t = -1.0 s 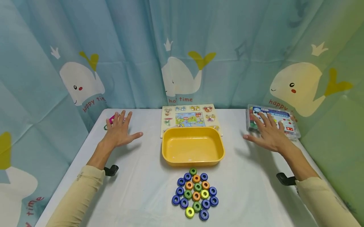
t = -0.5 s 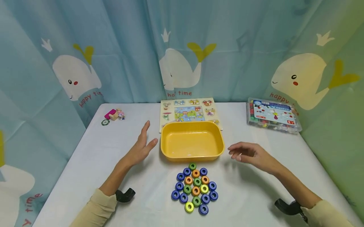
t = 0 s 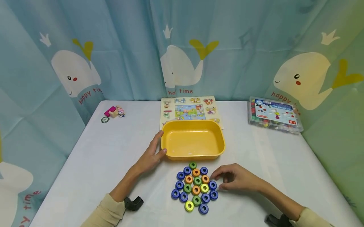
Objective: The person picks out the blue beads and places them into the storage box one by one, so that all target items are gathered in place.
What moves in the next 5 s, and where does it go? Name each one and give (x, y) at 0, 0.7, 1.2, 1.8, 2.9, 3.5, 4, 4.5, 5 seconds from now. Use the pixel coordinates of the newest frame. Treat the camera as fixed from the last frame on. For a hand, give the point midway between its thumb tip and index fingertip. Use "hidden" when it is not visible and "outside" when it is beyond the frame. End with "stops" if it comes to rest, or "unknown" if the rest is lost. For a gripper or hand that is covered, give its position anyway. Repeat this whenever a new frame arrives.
blue ring bead: (213, 185) (214, 184) (194, 143) (171, 142) (169, 145) stops
blue ring bead: (214, 195) (214, 195) (214, 195) (214, 195) (214, 195) (214, 195) (214, 195) (198, 148) (178, 142)
right hand: (223, 182) (221, 184) (202, 144) (178, 142) (207, 162) (222, 195) (222, 193) (206, 149) (185, 143)

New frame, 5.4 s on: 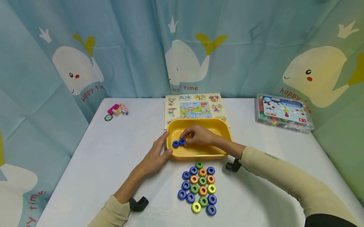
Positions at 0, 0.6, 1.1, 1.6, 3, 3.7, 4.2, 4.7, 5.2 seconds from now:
blue ring bead: (211, 170) (211, 170) (211, 170) (211, 170) (216, 165) (180, 135) (176, 139) stops
right hand: (189, 142) (189, 147) (207, 150) (226, 172) (223, 165) (187, 136) (183, 139) (184, 135) (211, 172)

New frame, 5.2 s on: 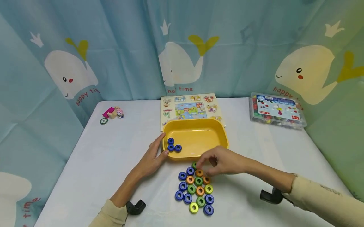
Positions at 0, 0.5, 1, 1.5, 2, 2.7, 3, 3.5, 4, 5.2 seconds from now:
blue ring bead: (209, 199) (209, 199) (211, 199) (211, 199) (206, 170) (179, 137) (178, 140) stops
right hand: (207, 172) (217, 199) (216, 201) (217, 200) (213, 169) (187, 138) (186, 141) (190, 138) (215, 180) (214, 208)

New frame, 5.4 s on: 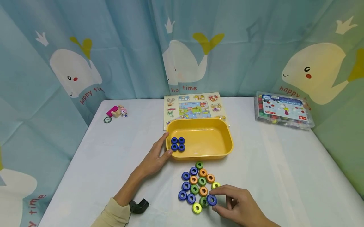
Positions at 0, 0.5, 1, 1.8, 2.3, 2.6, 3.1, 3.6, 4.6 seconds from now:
blue ring bead: (212, 200) (202, 153) (190, 142) (188, 147) stops
blue ring bead: (183, 196) (183, 196) (183, 196) (183, 196) (183, 196) (183, 196) (182, 195) (183, 195) (191, 137)
right hand: (218, 200) (210, 155) (197, 143) (196, 147) (197, 164) (193, 187) (187, 197) (187, 196) (197, 138)

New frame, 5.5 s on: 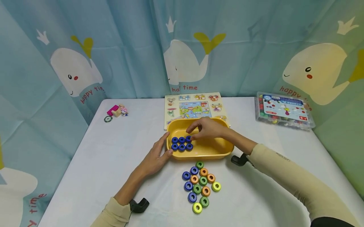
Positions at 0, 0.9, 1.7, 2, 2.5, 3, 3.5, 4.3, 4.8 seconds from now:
blue ring bead: (192, 197) (192, 197) (193, 198) (193, 197) (195, 165) (197, 142) (196, 145) stops
right hand: (196, 137) (200, 198) (199, 198) (199, 198) (201, 165) (204, 142) (203, 146) (201, 167) (196, 184)

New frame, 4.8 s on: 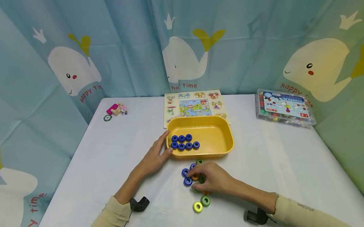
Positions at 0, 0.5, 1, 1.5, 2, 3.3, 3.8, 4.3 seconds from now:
blue ring bead: (188, 182) (187, 186) (192, 170) (198, 135) (196, 137) stops
right hand: (196, 183) (193, 187) (198, 172) (205, 136) (203, 137) (193, 168) (192, 173) (192, 172)

